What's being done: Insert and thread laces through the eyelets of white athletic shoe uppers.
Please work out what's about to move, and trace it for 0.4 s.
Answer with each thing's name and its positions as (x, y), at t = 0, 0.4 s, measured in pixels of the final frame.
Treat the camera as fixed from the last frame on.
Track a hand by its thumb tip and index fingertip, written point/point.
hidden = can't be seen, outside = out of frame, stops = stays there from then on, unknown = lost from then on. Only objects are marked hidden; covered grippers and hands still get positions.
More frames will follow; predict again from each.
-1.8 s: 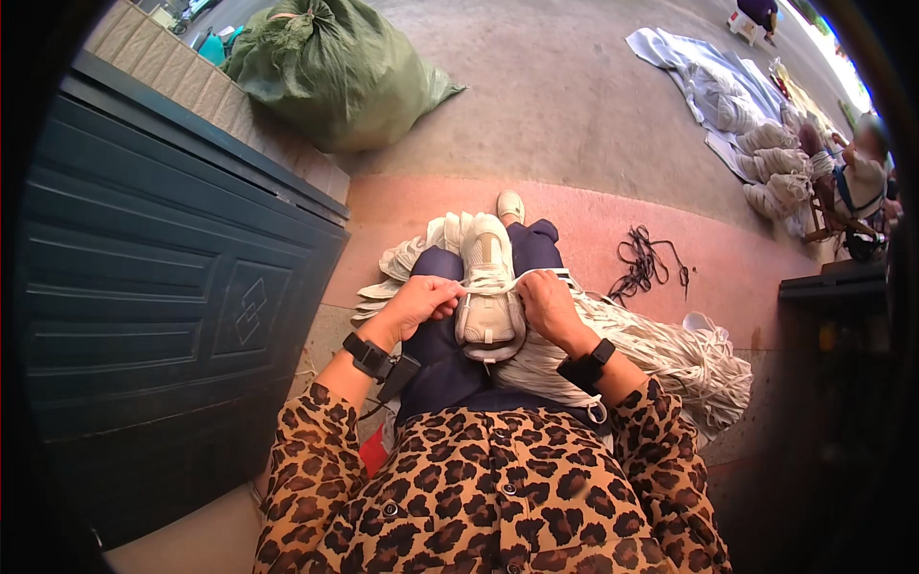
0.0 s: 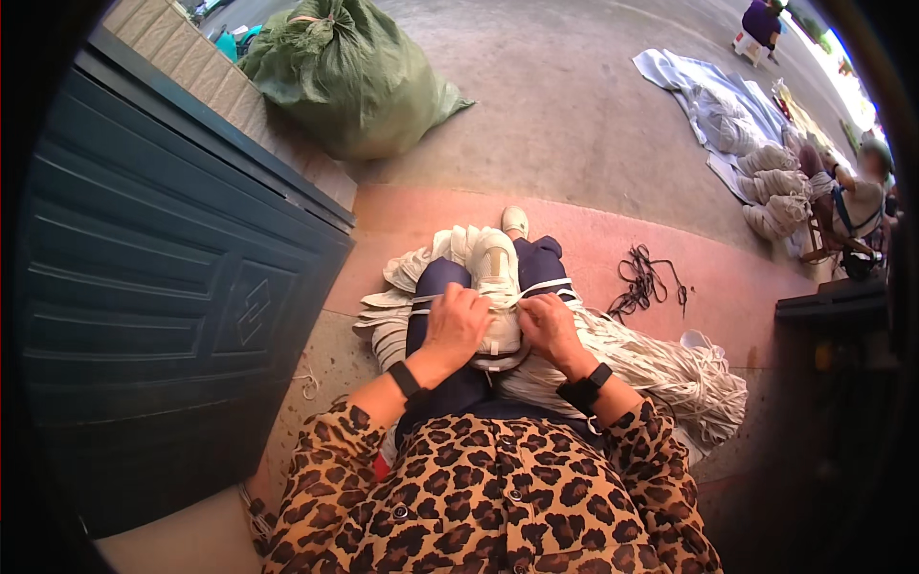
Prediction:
left hand: (485, 316)/(480, 308) (491, 286)/(483, 285)

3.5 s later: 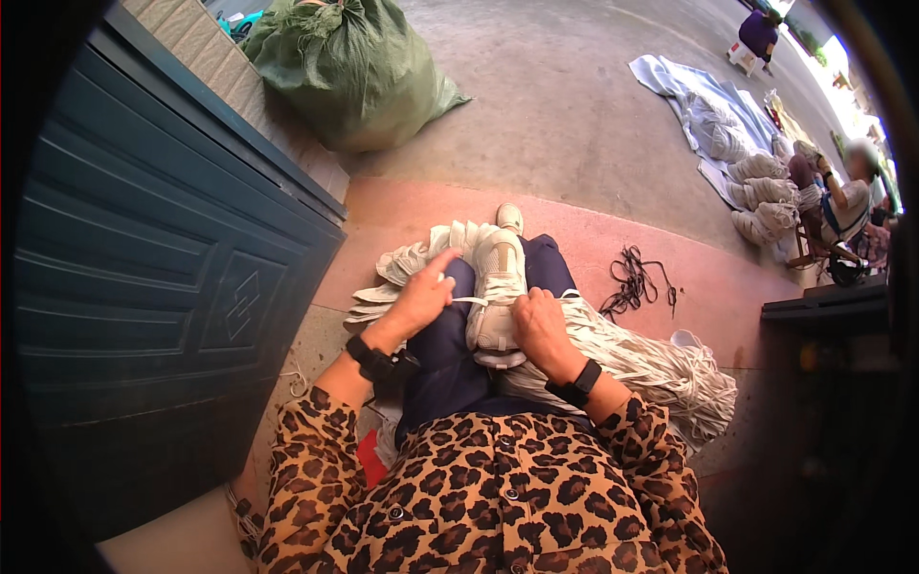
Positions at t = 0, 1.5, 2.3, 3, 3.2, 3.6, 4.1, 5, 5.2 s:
left hand: (454, 282)/(460, 258) (475, 298)/(480, 284) (483, 294)/(474, 297) (494, 298)/(495, 291) (499, 301)/(494, 299) (494, 290)/(497, 285) (223, 233)/(223, 229) (454, 303)/(451, 308) (482, 307)/(478, 309)
right hand: (522, 317)/(522, 313) (522, 289)/(519, 290) (512, 303)/(510, 300) (502, 285)/(496, 278) (514, 285)/(514, 268) (518, 309)/(521, 305) (756, 348)/(759, 354) (510, 310)/(499, 302) (526, 299)/(527, 282)

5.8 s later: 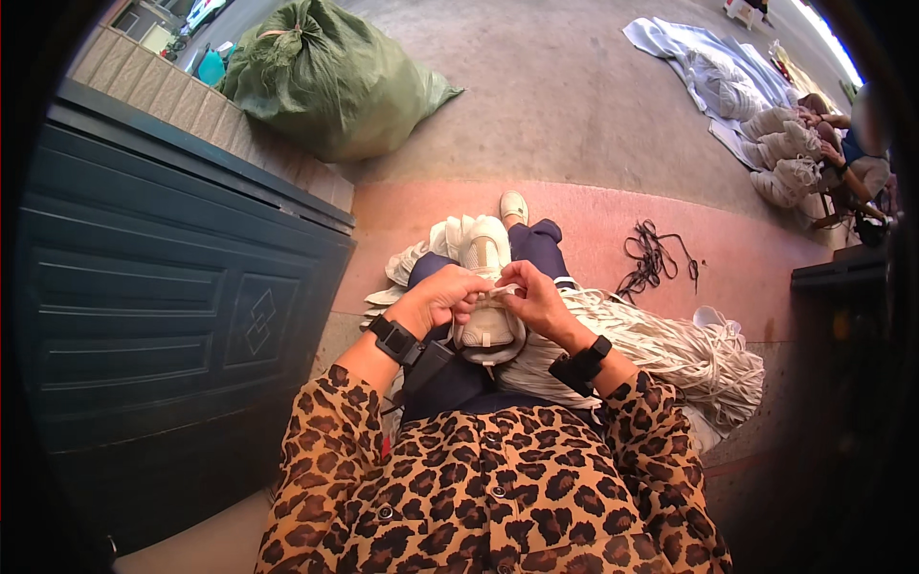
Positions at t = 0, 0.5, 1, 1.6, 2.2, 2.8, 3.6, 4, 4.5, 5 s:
white shoelace: (494, 291) (484, 295) (486, 300) (490, 298) (490, 295) (491, 295) (503, 279) (502, 304) (484, 285) (478, 303)
left hand: (492, 284)/(481, 290) (447, 303)/(452, 317) (379, 299)/(377, 304) (352, 273)/(359, 271) (458, 309)/(456, 309) (472, 313)/(467, 306) (508, 266)/(511, 247) (498, 273)/(500, 256) (459, 297)/(465, 279) (512, 296)/(516, 280)
right hand: (506, 298)/(504, 277) (501, 288)/(501, 274) (519, 267)/(528, 268) (525, 305)/(528, 307) (520, 302)/(520, 299) (517, 315)/(522, 306) (505, 313)/(502, 300) (845, 179)/(821, 179) (479, 316)/(485, 308) unknown

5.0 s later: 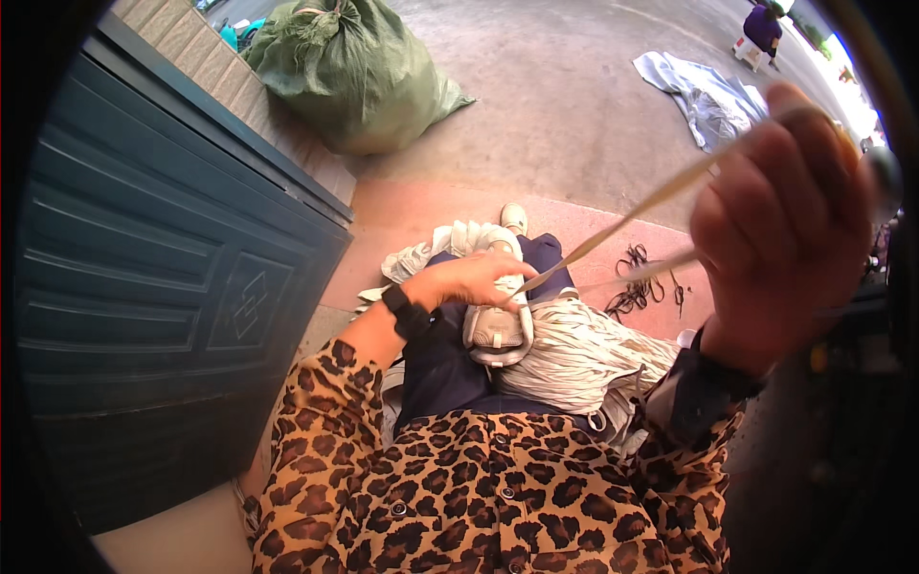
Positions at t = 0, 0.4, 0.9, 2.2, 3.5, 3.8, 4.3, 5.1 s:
white shoelace: (517, 294) (494, 293) (495, 301) (493, 298) (517, 309) (486, 299) (487, 297) (526, 306)
left hand: (522, 299)/(525, 285) (297, 169)/(307, 174) (458, 320)/(462, 322) (467, 316)/(462, 311) (491, 284)/(494, 280) (459, 308)/(466, 294) (461, 291)/(465, 284) (512, 304)/(503, 300)
right hand: (848, 120)/(839, 198) (685, 217)/(676, 226) (590, 255)/(587, 262) (520, 323)/(521, 316) (661, 203)/(642, 203) (491, 329)/(495, 326) (487, 325)/(487, 321) (664, 270)/(657, 306)

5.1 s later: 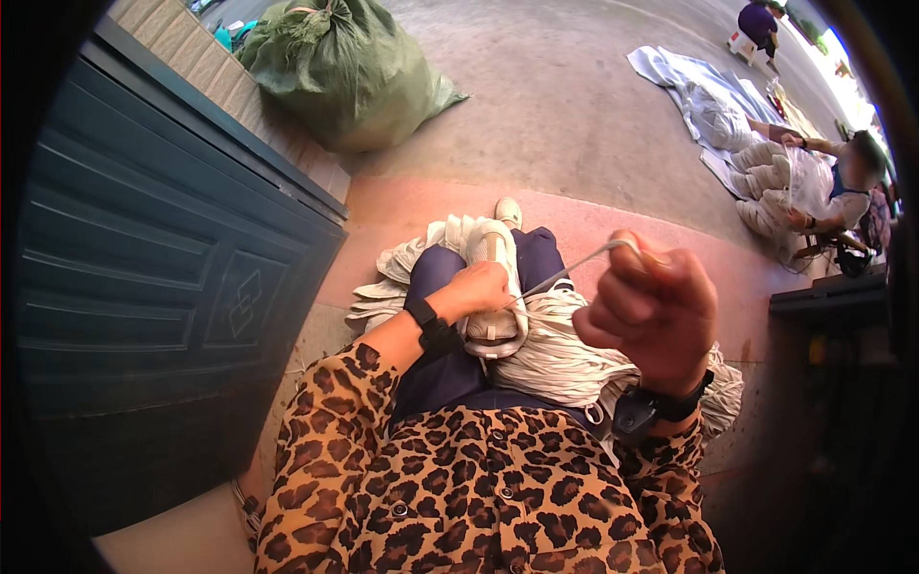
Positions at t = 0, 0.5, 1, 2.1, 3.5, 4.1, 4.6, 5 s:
white athletic shoe upper: (494, 298) (494, 302) (491, 312) (490, 296) (488, 289) (488, 286) (487, 287) (465, 284)
white shoelace: (521, 296) (517, 271) (494, 278) (491, 288) (490, 296) (491, 293) (488, 292) (481, 303)
left hand: (507, 296)/(499, 292) (510, 281)/(502, 269) (484, 301)/(483, 292) (467, 210)/(478, 221) (461, 312)/(460, 312) (465, 321)/(463, 314) (471, 312)/(469, 310) (455, 260)/(451, 250)
right hand: (660, 250)/(653, 288) (598, 239)/(601, 280) (582, 195)/(590, 237) (653, 151)/(641, 158) (527, 318)/(527, 314) (523, 318)/(523, 309) (518, 312)/(515, 308) (531, 256)/(539, 235)

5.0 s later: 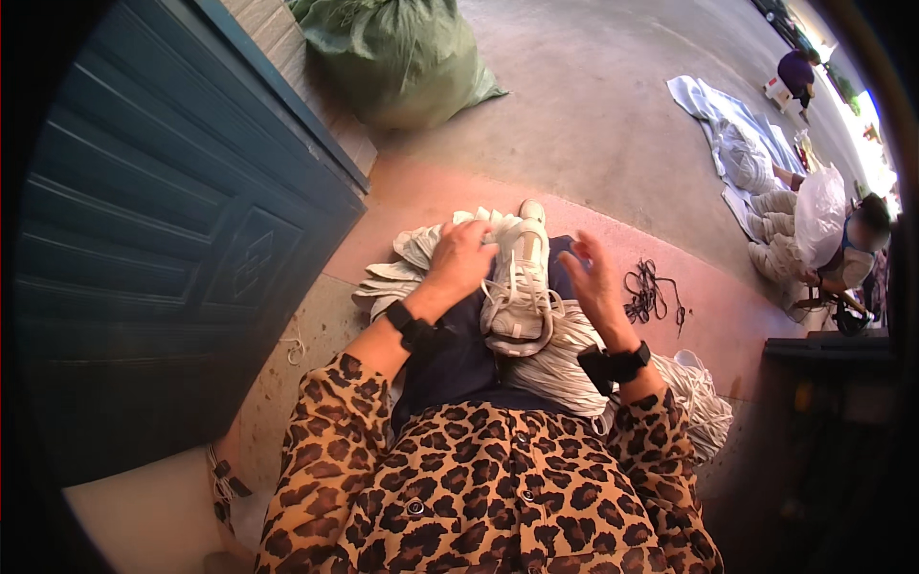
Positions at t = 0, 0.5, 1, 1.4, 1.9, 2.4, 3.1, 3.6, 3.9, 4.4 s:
strung bundle of white shoe uppers: (415, 250) (403, 280) (395, 277) (369, 241) (325, 251) (286, 257) (286, 257) (372, 239) (397, 223) (413, 231)
white athletic shoe upper: hidden (406, 387) (393, 372) (322, 256) (400, 245) (398, 267) (395, 207) (485, 204) (525, 209) (543, 225)
left hand: (490, 250)/(487, 240) (400, 401)/(381, 387) (377, 360)/(385, 355) (371, 260)/(371, 254) (432, 300)/(432, 294) (448, 313)/(444, 309) (411, 371)/(398, 352) (340, 275)/(337, 273) (364, 268)/(361, 275) (354, 282)/(360, 285)
right hand: (565, 259)/(575, 240) (606, 318)/(606, 312) (597, 316)/(597, 309) (481, 277)/(474, 266) (405, 270)/(393, 252) (376, 293)/(407, 297) (398, 213)/(408, 230) (510, 203)/(494, 205) (558, 213)/(543, 207) (583, 242)/(563, 234)

